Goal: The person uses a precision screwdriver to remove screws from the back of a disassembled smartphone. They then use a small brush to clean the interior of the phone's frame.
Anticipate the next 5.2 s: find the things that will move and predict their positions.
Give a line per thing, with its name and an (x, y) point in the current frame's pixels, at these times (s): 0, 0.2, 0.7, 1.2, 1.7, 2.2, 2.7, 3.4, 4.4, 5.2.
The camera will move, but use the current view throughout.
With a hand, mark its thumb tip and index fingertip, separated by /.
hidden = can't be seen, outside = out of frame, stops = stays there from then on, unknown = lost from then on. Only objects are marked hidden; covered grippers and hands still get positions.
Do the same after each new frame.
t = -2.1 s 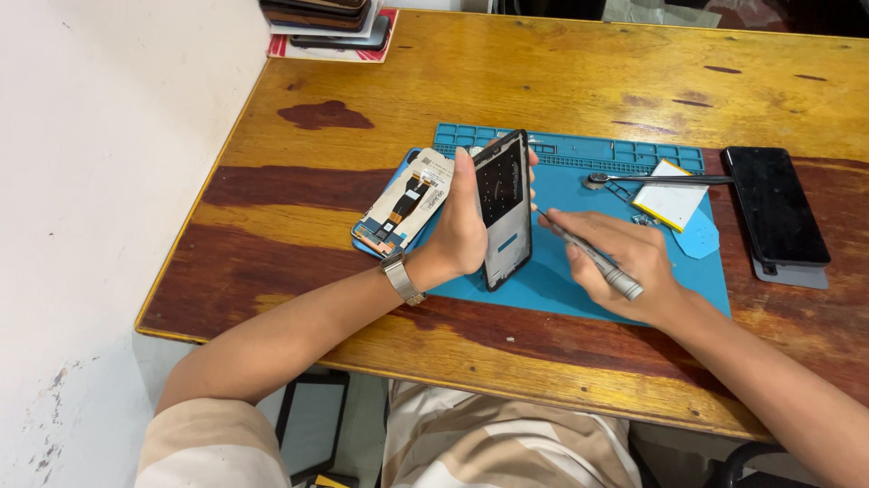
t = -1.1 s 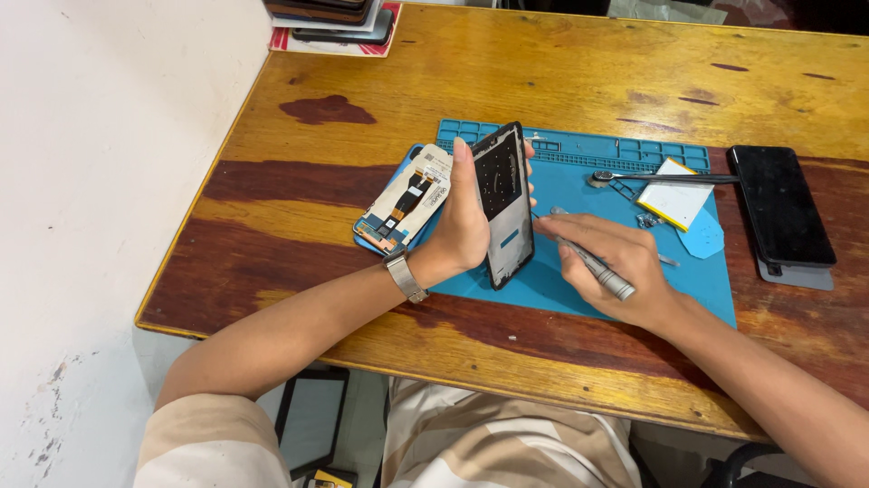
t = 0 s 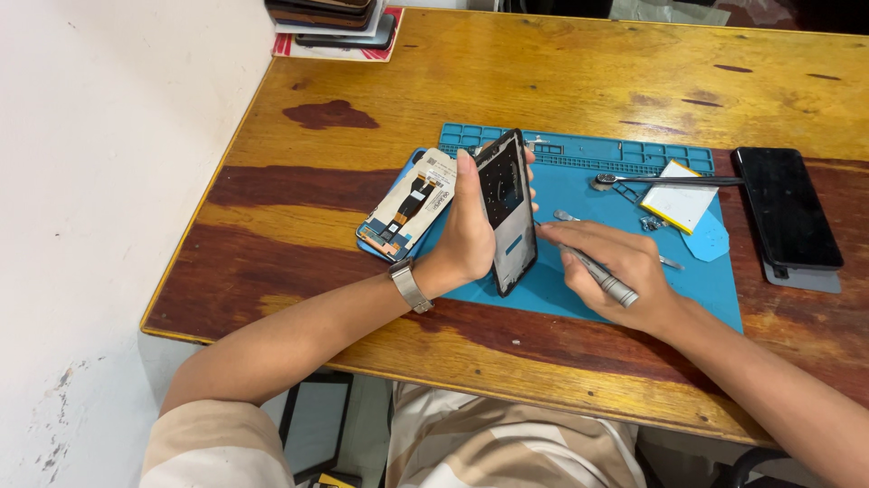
black and silver phone frame: (506, 211) (506, 210) (506, 211) (509, 211) (511, 214) (522, 225) (526, 233) (525, 231) (523, 258) (523, 258)
silver precision screwdriver: (595, 271) (595, 269) (597, 280) (601, 280) (598, 273) (585, 294) (577, 298) (590, 273) (607, 273) (609, 271)
left hand: (459, 156)/(531, 162) (458, 151)/(528, 160) (455, 148)/(525, 159) (464, 151)/(532, 162) (463, 163)/(532, 162) (475, 204)/(548, 181) (485, 218)/(555, 189) (484, 216)/(553, 190) (503, 170)/(570, 192) (505, 167)/(585, 190)
right hand: (566, 253)/(549, 228) (565, 250)/(550, 231) (566, 265)/(549, 244) (568, 268)/(555, 263) (571, 265)/(546, 269) (550, 288)/(528, 291) (553, 289)/(535, 290) (570, 274)/(543, 286) (589, 255)/(582, 225) (593, 253)/(586, 222)

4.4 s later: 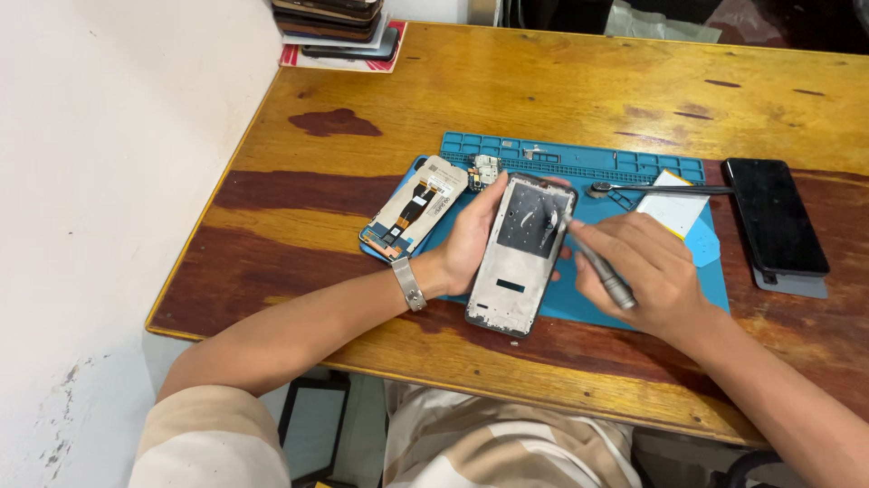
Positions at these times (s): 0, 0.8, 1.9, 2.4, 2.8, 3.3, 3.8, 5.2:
black and silver phone frame: (520, 255) (520, 255) (523, 257) (523, 260) (522, 264) (522, 270) (534, 275) (525, 256)
silver precision screwdriver: (600, 267) (602, 266) (603, 268) (605, 269) (610, 272) (611, 273) (663, 243) (614, 261)
left hand: (502, 170)/(565, 192) (503, 167)/(580, 190) (505, 167)/(586, 197) (508, 168)/(589, 207) (508, 169)/(589, 208) (518, 180)/(578, 228) (526, 189)/(598, 229) (500, 176)/(571, 200)
right hand: (583, 251)/(575, 221) (587, 250)/(580, 219) (586, 247)/(579, 219) (585, 248)/(579, 220) (586, 254)/(579, 224) (587, 248)/(575, 222) (637, 221)/(638, 193) (590, 236)/(589, 211)

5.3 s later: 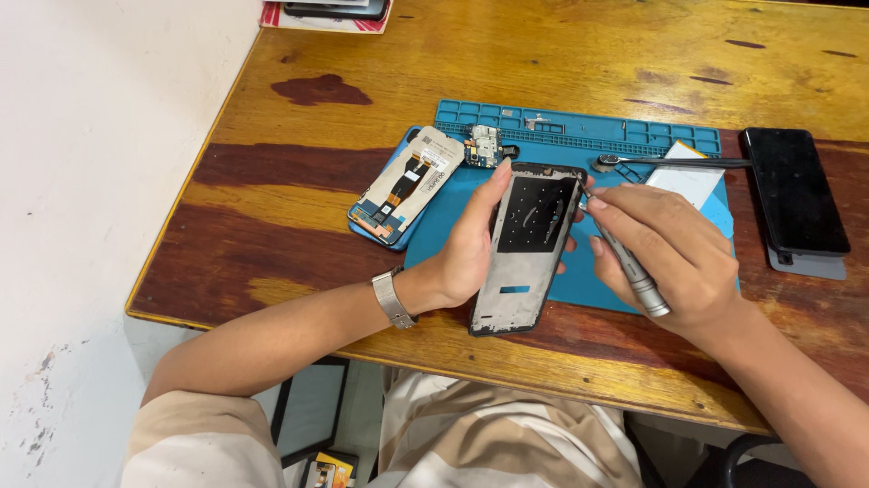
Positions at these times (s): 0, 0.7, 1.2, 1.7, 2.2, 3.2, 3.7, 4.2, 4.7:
black and silver phone frame: (527, 249) (524, 230) (525, 226) (524, 211) (517, 202) (512, 200) (510, 203) (511, 205) (516, 211)
silver precision screwdriver: (627, 259) (641, 248) (640, 253) (638, 250) (600, 274) (588, 306) (577, 307) (552, 317) (560, 343)
left hand: (501, 161)/(581, 183) (516, 170)/(578, 165) (511, 158)/(576, 164) (508, 176)/(573, 150) (494, 140)/(564, 140) (480, 131)/(559, 139) (478, 139)/(557, 141) (476, 152)/(558, 146) (477, 153)/(559, 134)
right hand: (598, 230)/(599, 201) (614, 212)/(611, 191) (609, 223)/(602, 206) (607, 221)/(609, 206) (577, 250)/(572, 235) (558, 299)/(561, 297) (553, 299)/(546, 291) (529, 309)/(520, 299) (520, 321)/(509, 310)

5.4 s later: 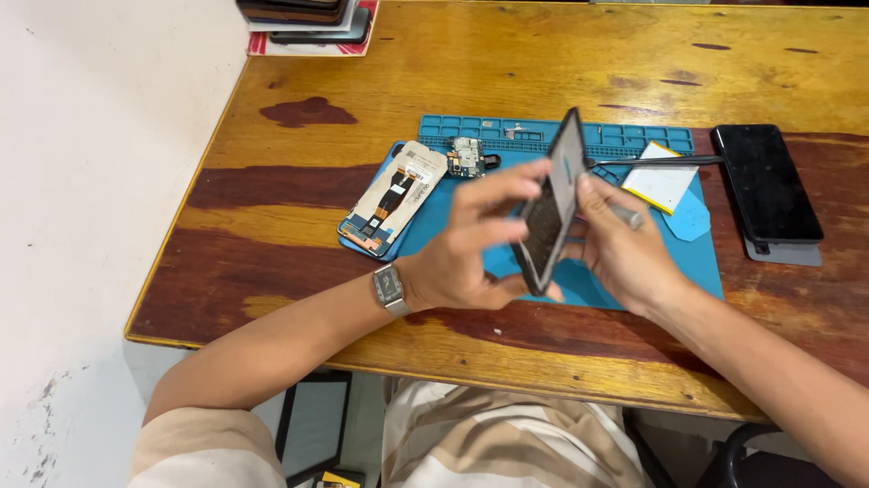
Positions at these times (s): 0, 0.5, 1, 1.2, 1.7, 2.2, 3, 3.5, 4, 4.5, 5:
black and silver phone frame: (553, 203) (526, 264) (514, 243) (515, 243) (516, 243) (518, 243) (517, 243) (518, 243) (522, 248) stops
silver precision screwdriver: (614, 214) (593, 230) (581, 235) (575, 232) (575, 233) (575, 235) (571, 239) (569, 239) (586, 236) (587, 244) (580, 241)
left hand: (555, 308)/(526, 217) (527, 219)/(561, 175) (519, 201)/(535, 159) (518, 201)/(537, 161) (518, 197)/(535, 163) (517, 193)/(535, 162) (510, 202)/(542, 165) (511, 202)/(541, 163) (515, 212)/(545, 167) stops
right hand: (591, 187)/(556, 188) (555, 221)/(541, 221) (558, 221)/(557, 184) (554, 222)/(553, 184) (554, 223)/(552, 185) (553, 222)/(550, 184) (548, 221)/(547, 180) (547, 219)/(542, 181) (564, 218)/(564, 183) (562, 223)/(564, 194) (557, 222)/(556, 189)

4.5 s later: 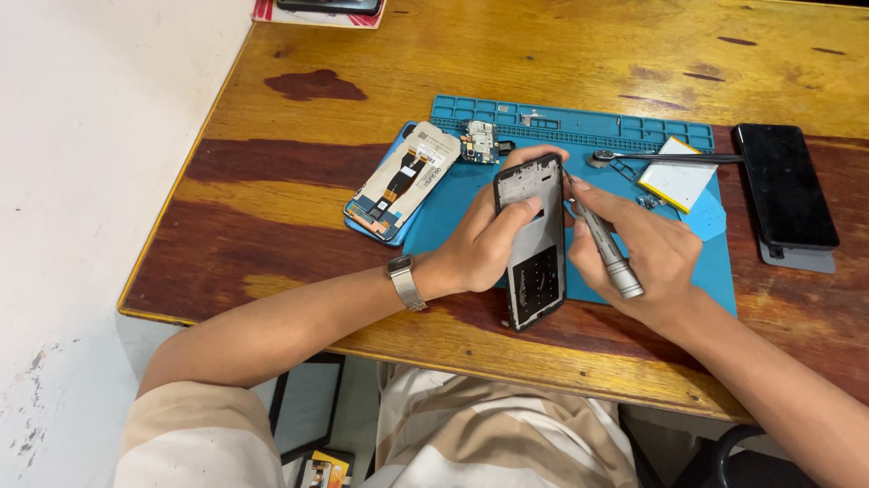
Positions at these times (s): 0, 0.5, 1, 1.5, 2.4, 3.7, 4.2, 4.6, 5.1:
black and silver phone frame: (534, 241) (536, 240) (535, 219) (529, 213) (520, 207) (532, 222) stops
silver precision screwdriver: (604, 241) (596, 237) (615, 228) (611, 239) (615, 260) (617, 243) (615, 240) stops
left hand: (531, 205)/(565, 158) (528, 204)/(564, 161) (537, 196)/(564, 139) (524, 185)/(553, 127) (515, 176)/(538, 121) (536, 208)/(551, 146) (538, 211)/(558, 143) (535, 213)/(558, 144) (538, 211)/(552, 147)
right hand: (578, 217)/(583, 187) (572, 215)/(575, 182) (586, 201)/(597, 172) (583, 209)/(580, 187) (588, 245)/(574, 250) (582, 214)/(584, 186) (580, 213)/(581, 185) (583, 211)/(585, 186) (582, 209)/(587, 177)

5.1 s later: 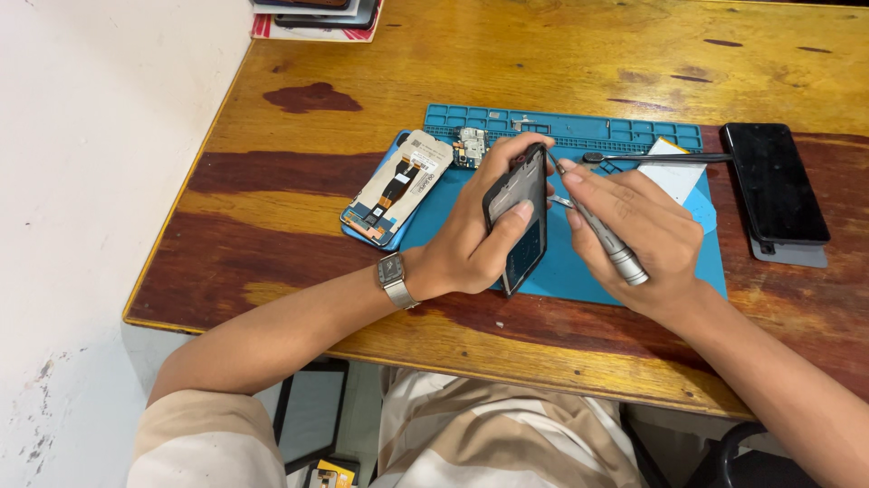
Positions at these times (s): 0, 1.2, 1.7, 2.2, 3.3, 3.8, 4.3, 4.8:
black and silver phone frame: (521, 218) (525, 222) (531, 276) stops
silver precision screwdriver: (602, 229) (607, 244) (649, 237) stops
left hand: (526, 208)/(537, 146) (532, 214)/(546, 149) (538, 229)/(549, 192) (536, 230)/(548, 203) (538, 228)/(550, 205) stops
right hand: (569, 205)/(570, 174) (573, 216)/(577, 183) (597, 210)/(581, 197) (593, 213)/(581, 203) (589, 211)/(578, 205) (591, 210)/(580, 204) stops

